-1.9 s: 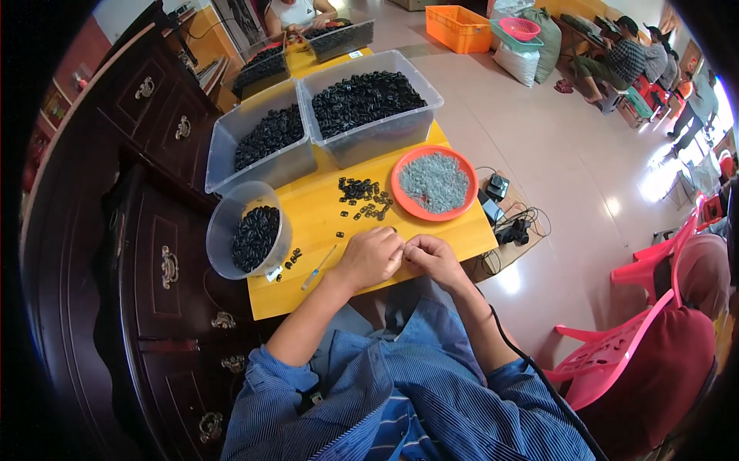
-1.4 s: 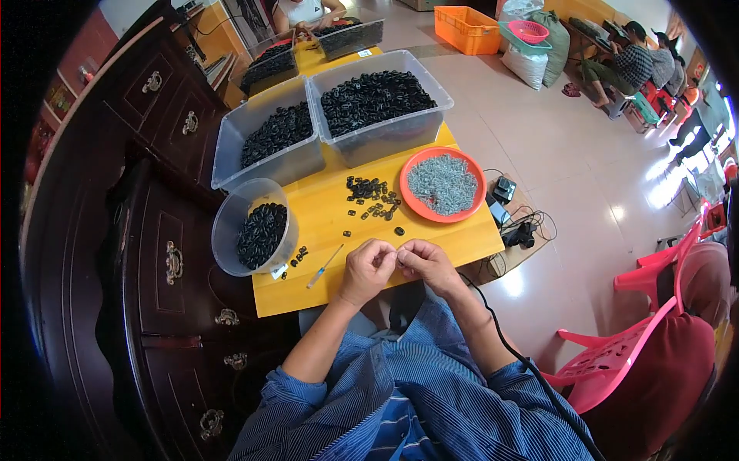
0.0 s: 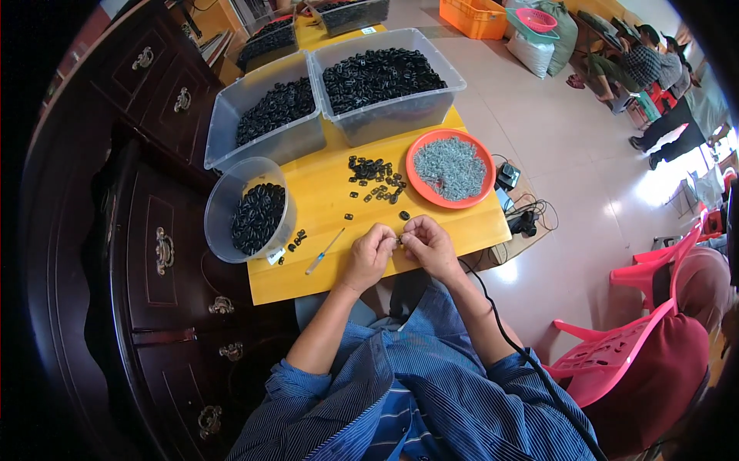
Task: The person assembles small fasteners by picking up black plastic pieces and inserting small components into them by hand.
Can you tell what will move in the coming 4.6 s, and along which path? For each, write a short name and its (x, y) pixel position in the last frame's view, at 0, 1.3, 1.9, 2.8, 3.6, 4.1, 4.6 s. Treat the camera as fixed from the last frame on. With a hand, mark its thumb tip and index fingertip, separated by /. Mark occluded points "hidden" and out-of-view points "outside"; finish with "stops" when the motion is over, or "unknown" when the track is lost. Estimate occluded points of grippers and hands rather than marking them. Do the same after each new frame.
black oval plastic cap: (404, 216) hidden hidden hidden (401, 244) (382, 232) (384, 233)
small black plastic fastener base: (400, 240) (420, 230) (422, 218) (415, 220) (407, 221) (393, 237) (393, 237)
left hand: (391, 239)/(390, 239) (405, 224)/(399, 220) (427, 254)/(424, 250) (422, 258)/(425, 253) (401, 249)/(399, 238) (379, 237)/(381, 224) (382, 239)/(382, 225)
right hand: (404, 237)/(406, 232) (425, 227)/(430, 225) (427, 217)/(430, 213) (421, 219)/(424, 214) (412, 221)/(414, 214) (397, 234)/(397, 227) (397, 234)/(398, 227)

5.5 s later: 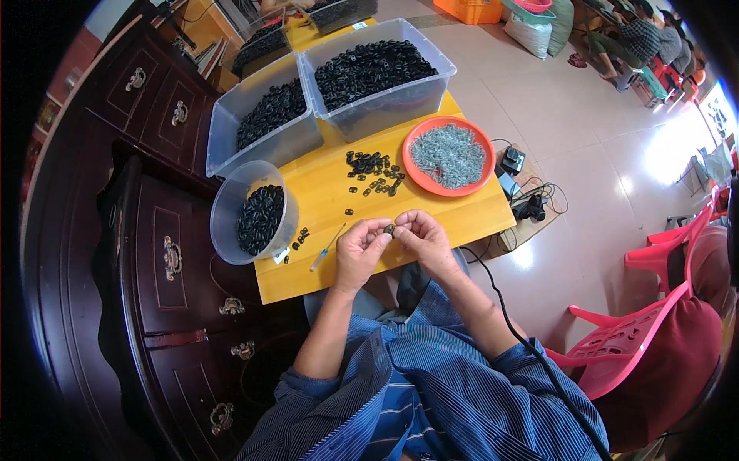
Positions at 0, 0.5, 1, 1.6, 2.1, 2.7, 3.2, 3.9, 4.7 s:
black oval plastic cap: (388, 229) (384, 233) (387, 235) (392, 234) (390, 233) (391, 232) (392, 230) (386, 215) hidden
left hand: (388, 237)/(387, 221) (386, 241)/(387, 227) (389, 245)/(392, 229) (396, 247)/(395, 221) (393, 241)/(391, 222) (393, 239)/(392, 224) (394, 239)/(393, 224) (397, 224)/(393, 209) (490, 280)/(496, 273)
right hand: (397, 230)/(397, 224) (396, 233)/(398, 228) (397, 234)/(399, 229) (397, 234)/(400, 227) (398, 226)/(400, 222) (398, 226)/(400, 225) (401, 226)/(403, 225) (401, 223)/(395, 222) (342, 298)/(325, 292)

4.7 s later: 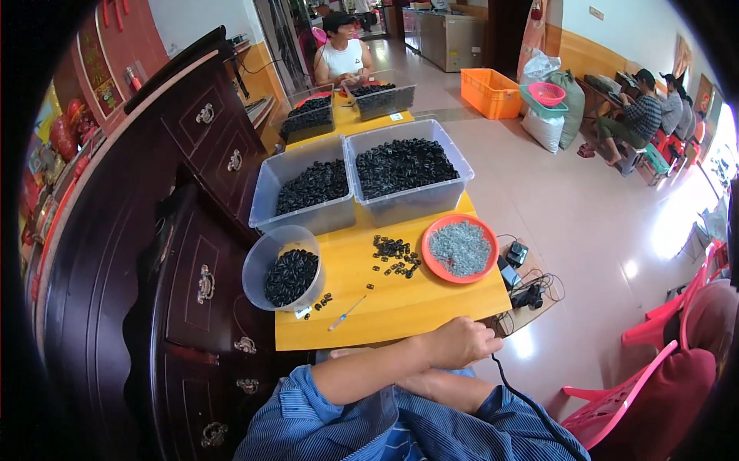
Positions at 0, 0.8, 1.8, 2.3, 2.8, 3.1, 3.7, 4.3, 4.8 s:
left hand: (484, 351)/(489, 345) (325, 149)/(322, 147) (253, 141)/(255, 147) (288, 174)/(289, 173) (310, 232)/(312, 225) (291, 213)/(292, 206) (308, 179)/(307, 164) (394, 212)/(399, 201) (411, 282)/(411, 273)
right hand: (353, 357)/(337, 350) (299, 374)/(292, 352) (279, 360)/(277, 347) (361, 325)/(361, 322) (396, 311)/(397, 309) (391, 313)/(391, 311) (400, 319)/(401, 318) stops

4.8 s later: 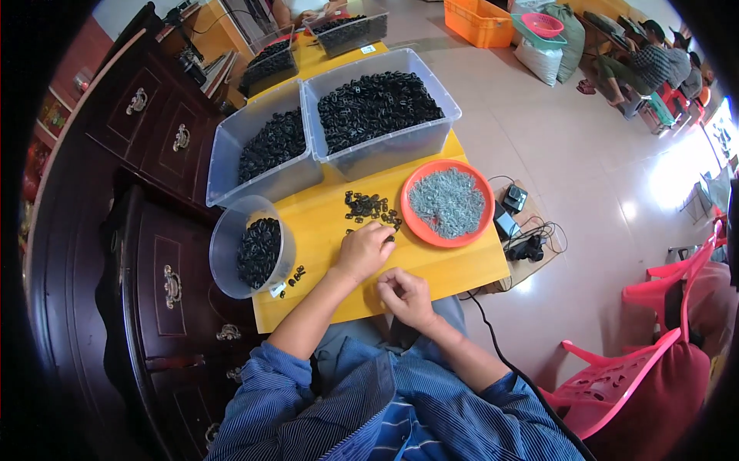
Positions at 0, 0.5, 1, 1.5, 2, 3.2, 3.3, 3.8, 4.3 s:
small black plastic fastener base: hidden hidden hidden hidden (447, 264) (448, 257) (447, 257) (440, 258) (428, 264)
tiny metal spring: hidden hidden hidden hidden hidden hidden hidden (439, 247) (430, 260)
left hand: (392, 244)/(391, 233) (388, 240)/(383, 231) (396, 231)/(393, 229) (415, 262)/(415, 262) (430, 251)/(436, 233) (431, 245)/(433, 240) (431, 246)/(433, 240) (429, 250)/(430, 249) (421, 258)/(423, 256)
right hand: (382, 286)/(383, 284) (385, 280)/(386, 278) (404, 276)/(404, 275) (424, 264)/(424, 261) (453, 261)/(452, 260) (453, 258)/(449, 250) (453, 258)/(449, 250) (446, 259)/(445, 250) (433, 266)/(435, 258)

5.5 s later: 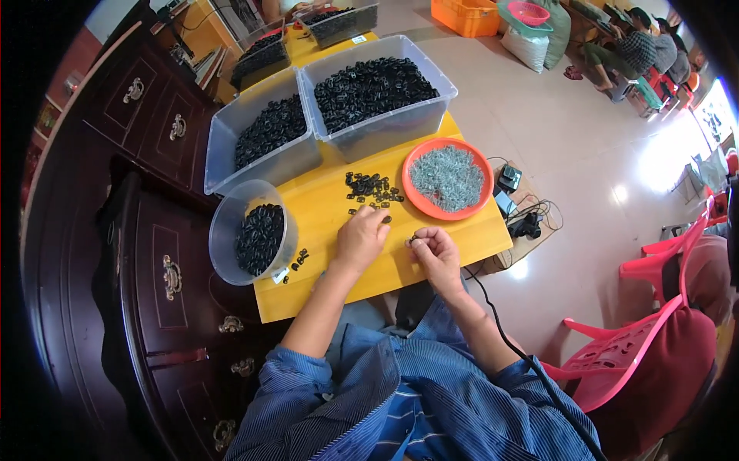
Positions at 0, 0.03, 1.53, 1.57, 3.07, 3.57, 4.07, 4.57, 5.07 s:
black oval plastic cap: (387, 219) (387, 220) (386, 247) (386, 247) (388, 247) (392, 250) (393, 250) (397, 252) (399, 252)
small black plastic fastener base: (411, 241) (411, 241) (408, 247) (408, 247) (407, 249) (404, 251) (404, 251) (402, 253) hidden
left hand: (387, 226)/(385, 215) (388, 226)/(385, 216) (389, 252)/(391, 241) (388, 251)/(389, 241) (393, 254)/(393, 241) (395, 259)/(395, 243) (397, 259)/(396, 242) (399, 261)/(399, 246) (404, 263)/(400, 239)
right hand: (416, 241)/(417, 235) (416, 241)/(417, 235) (411, 246)/(410, 243) (412, 246)/(410, 243) (411, 248)/(411, 246) (408, 249)/(407, 246) (408, 249)/(406, 246) (406, 251)/(405, 249) (403, 251)/(401, 253)

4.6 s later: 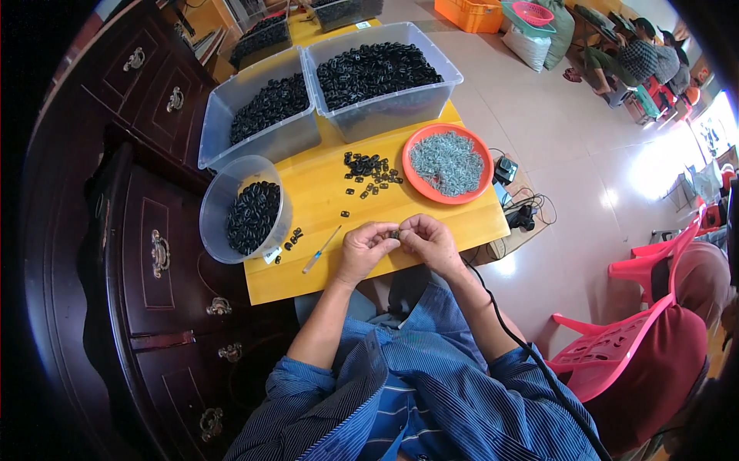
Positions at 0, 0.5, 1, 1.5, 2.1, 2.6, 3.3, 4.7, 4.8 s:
left hand: (396, 244)/(396, 229) (401, 245)/(398, 220) (401, 236)/(399, 221) (402, 239)/(400, 222) (403, 239)/(400, 221) (402, 239)/(401, 216) (401, 236)/(397, 210) (397, 239)/(398, 226) (397, 240)/(399, 227)

